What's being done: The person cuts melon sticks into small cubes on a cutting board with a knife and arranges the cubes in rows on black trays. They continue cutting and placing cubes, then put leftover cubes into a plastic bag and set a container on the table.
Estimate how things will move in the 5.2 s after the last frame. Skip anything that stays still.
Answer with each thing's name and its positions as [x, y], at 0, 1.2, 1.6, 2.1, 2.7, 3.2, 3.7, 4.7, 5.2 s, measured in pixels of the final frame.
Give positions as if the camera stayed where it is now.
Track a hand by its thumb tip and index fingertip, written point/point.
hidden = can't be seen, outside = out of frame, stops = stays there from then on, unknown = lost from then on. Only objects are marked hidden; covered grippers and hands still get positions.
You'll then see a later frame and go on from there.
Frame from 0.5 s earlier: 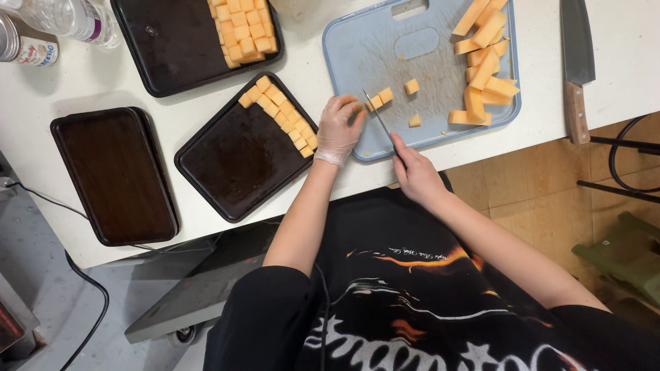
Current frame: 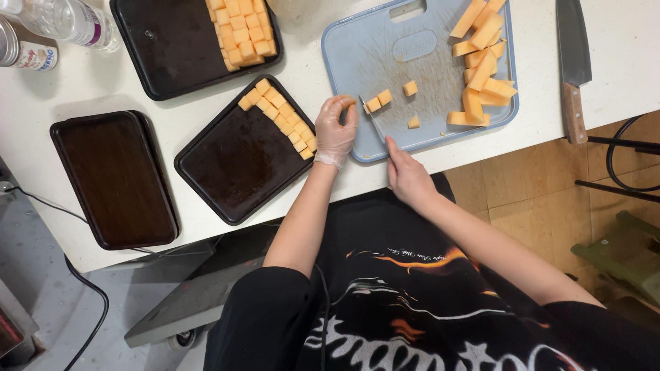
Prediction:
black-handled knife: [379, 133] [423, 159] [456, 143] [458, 116] [451, 96] [455, 99] [459, 93] [468, 113] [465, 114]
melon scraps: [348, 104] [370, 114] hidden hidden hidden hidden [400, 90] outside outside
left hand: [353, 107]/[353, 101] [374, 121]/[374, 113] [405, 123]/[410, 115] [399, 113]/[400, 112] [398, 108]/[397, 107] [397, 109]/[396, 108] [399, 88]/[395, 77] outside outside
right hand: [389, 163]/[389, 136] [443, 182]/[432, 157] [481, 174]/[469, 147] [481, 146]/[467, 118] [476, 124]/[460, 96] [480, 127]/[464, 100] [481, 124]/[466, 95] [472, 149]/[474, 124] [467, 148]/[468, 120]

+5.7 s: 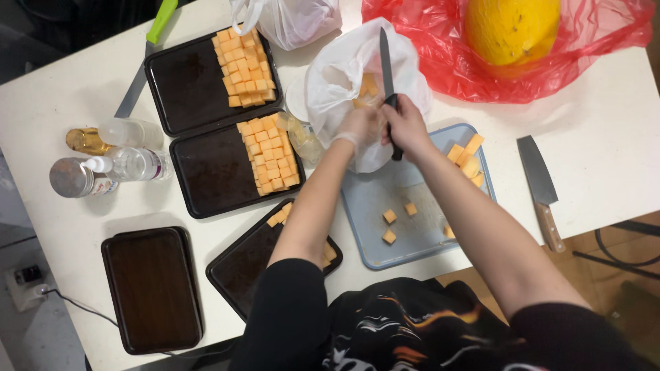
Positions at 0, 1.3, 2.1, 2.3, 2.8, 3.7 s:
black-handled knife: [390, 91] [420, 91] [468, 140] [475, 174] [498, 220] [414, 102]
melon scraps: [366, 91] [362, 97] [359, 91] [360, 88] [353, 87] [353, 87]
left hand: [385, 111]/[387, 110] [335, 85]/[338, 82] [360, 108]/[355, 99] [365, 102]/[369, 92] [356, 101]/[368, 97] [283, 104]/[276, 87]
right hand: [386, 106]/[386, 104] [431, 120]/[425, 91] [447, 169]/[450, 160] [455, 199]/[458, 190] [473, 238]/[477, 228] [403, 134]/[427, 83]

